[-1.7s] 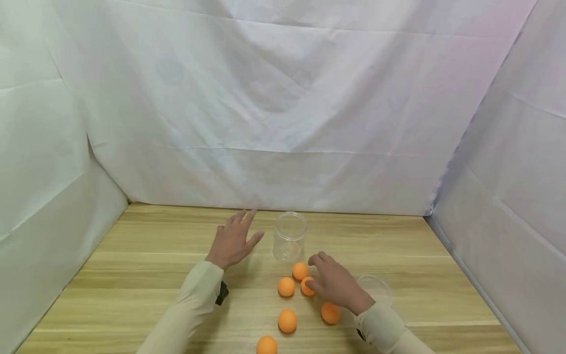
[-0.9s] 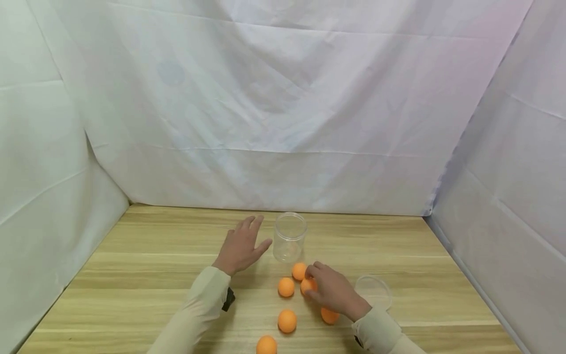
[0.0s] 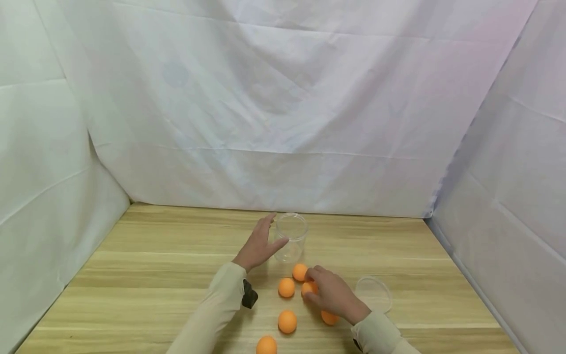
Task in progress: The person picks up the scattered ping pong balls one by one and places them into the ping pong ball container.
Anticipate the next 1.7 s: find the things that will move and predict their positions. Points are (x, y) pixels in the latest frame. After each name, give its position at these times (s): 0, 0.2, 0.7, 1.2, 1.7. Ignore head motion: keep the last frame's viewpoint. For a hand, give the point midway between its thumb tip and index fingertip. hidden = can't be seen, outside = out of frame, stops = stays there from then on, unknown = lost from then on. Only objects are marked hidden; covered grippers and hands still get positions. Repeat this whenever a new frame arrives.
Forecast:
orange ping pong ball: (310, 289) (311, 289) (316, 275) (317, 249) (318, 226)
right hand: (306, 291) (307, 290) (312, 278) (314, 251) (315, 226)

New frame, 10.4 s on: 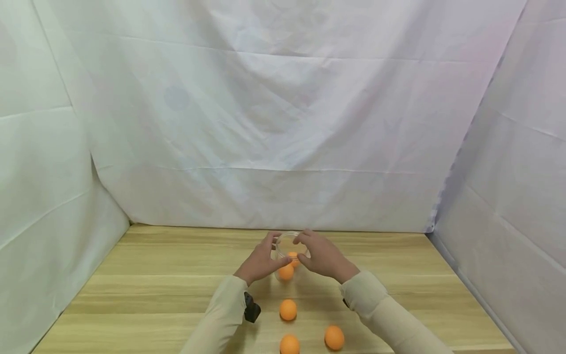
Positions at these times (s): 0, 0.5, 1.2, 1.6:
right hand: (296, 253) (307, 261) (314, 284) (317, 303)

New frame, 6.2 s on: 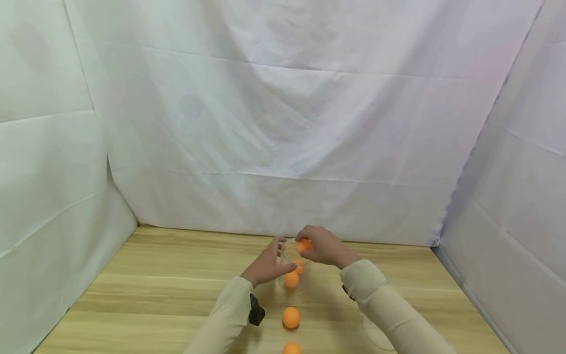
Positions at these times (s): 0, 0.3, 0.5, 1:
orange ping pong ball: (304, 247) (301, 256) (289, 268) (289, 268)

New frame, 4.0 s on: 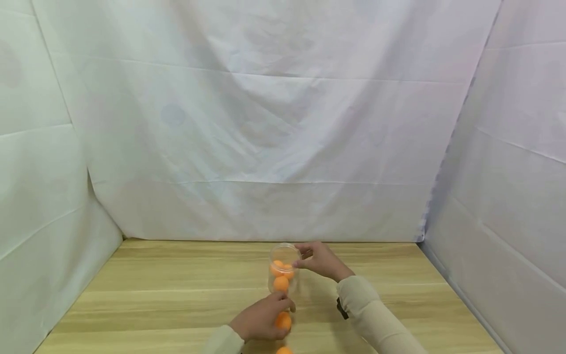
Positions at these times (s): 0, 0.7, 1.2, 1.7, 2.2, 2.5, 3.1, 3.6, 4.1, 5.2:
orange ping pong ball: (282, 322) (283, 319) (280, 293) (280, 269) (280, 258) (283, 254) (283, 253) (287, 271) stops
left hand: (291, 326) (288, 326) (284, 299) (284, 275) (284, 262) (286, 257) (287, 256) (288, 257) (283, 258) (280, 275)

